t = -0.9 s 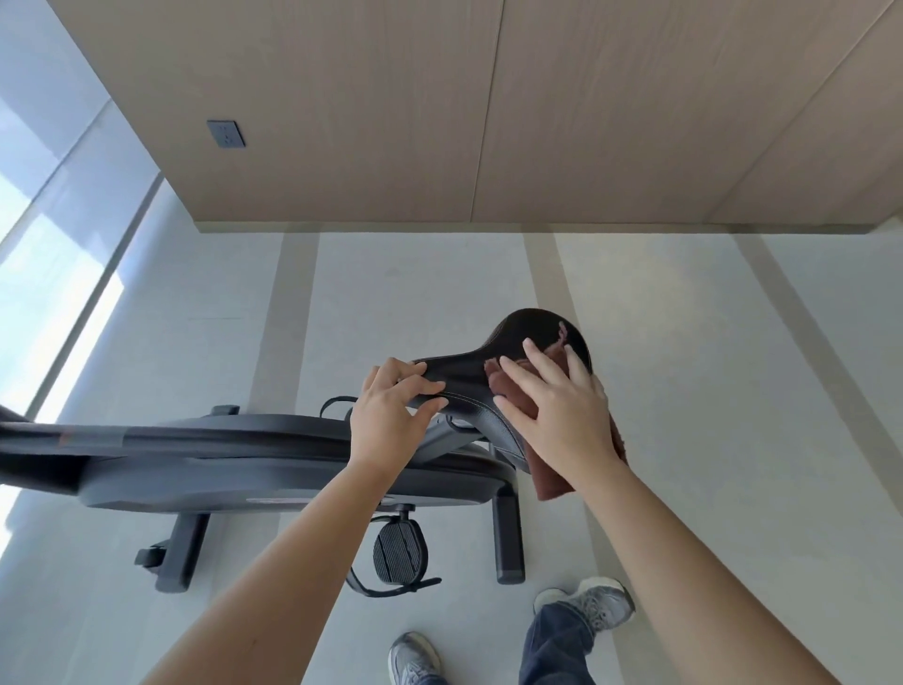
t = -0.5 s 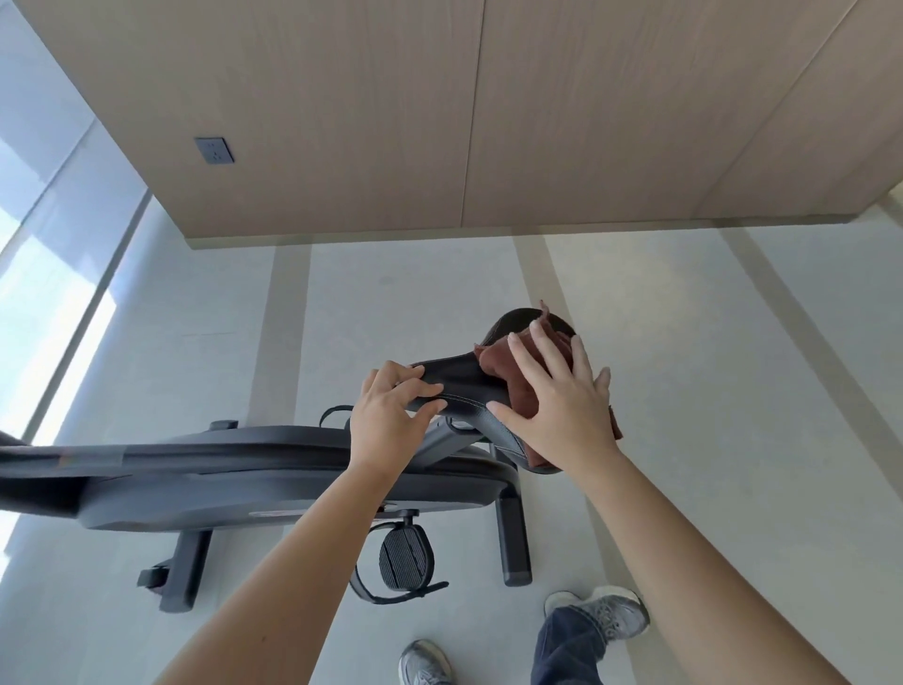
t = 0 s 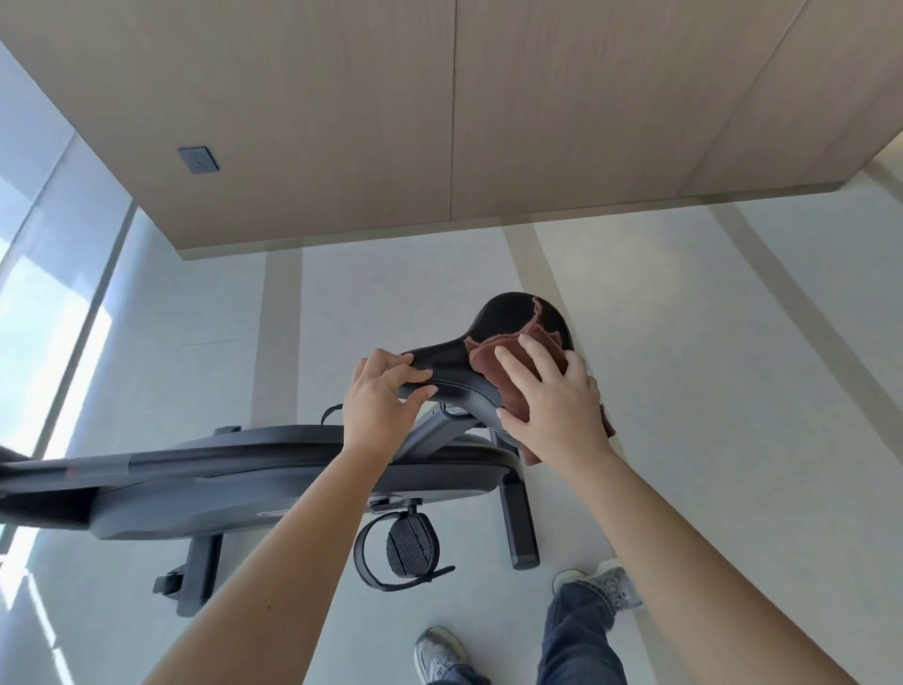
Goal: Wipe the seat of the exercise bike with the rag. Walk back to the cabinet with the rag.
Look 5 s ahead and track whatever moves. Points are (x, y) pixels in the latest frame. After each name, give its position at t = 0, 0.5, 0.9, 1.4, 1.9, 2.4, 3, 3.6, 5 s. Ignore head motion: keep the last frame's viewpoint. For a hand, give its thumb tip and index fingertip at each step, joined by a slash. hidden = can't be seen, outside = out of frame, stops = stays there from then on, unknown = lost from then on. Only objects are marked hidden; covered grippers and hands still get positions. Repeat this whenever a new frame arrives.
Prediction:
reddish-brown rag: (531, 384) (545, 403) (647, 419) outside outside outside outside outside outside
left hand: (430, 387)/(427, 376) (432, 379)/(439, 368) (560, 398)/(571, 370) (838, 394)/(858, 361) outside outside outside outside outside
right hand: (503, 412)/(504, 355) (531, 415)/(536, 360) (628, 423)/(647, 364) outside outside outside outside outside outside

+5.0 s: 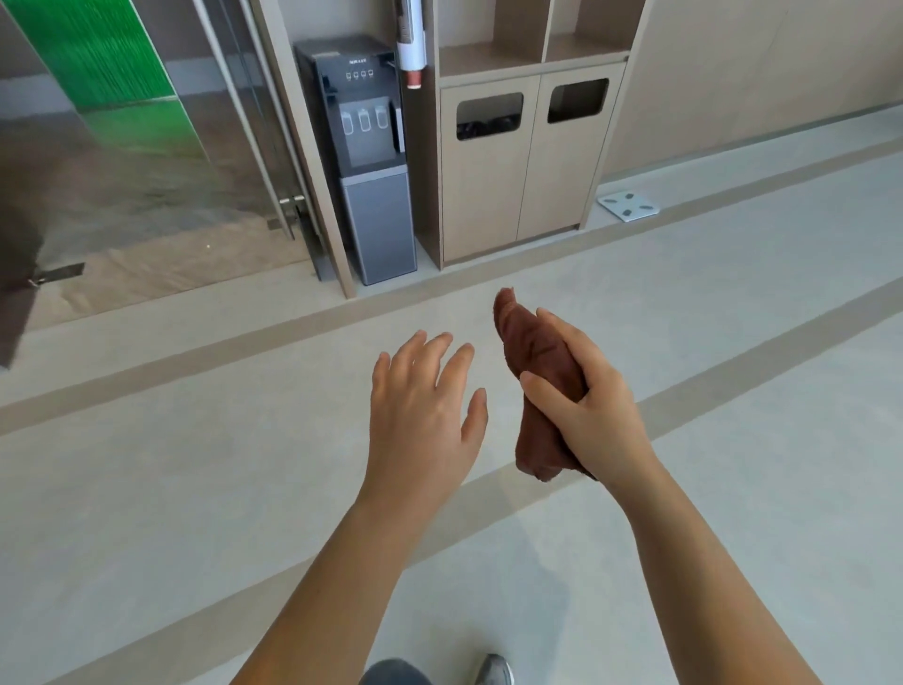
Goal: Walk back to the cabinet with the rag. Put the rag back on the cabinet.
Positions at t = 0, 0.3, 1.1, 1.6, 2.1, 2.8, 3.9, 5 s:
reddish-brown rag: (543, 379) (455, 251) (386, 88) (387, 23) outside outside outside outside
left hand: (475, 394)/(460, 355) (411, 270)/(400, 247) (363, 114)/(356, 100) (366, 44)/(360, 32) outside outside outside outside
right hand: (525, 375)/(532, 309) (443, 252)/(444, 205) (379, 90)/(379, 60) (380, 26)/outside outside outside outside outside

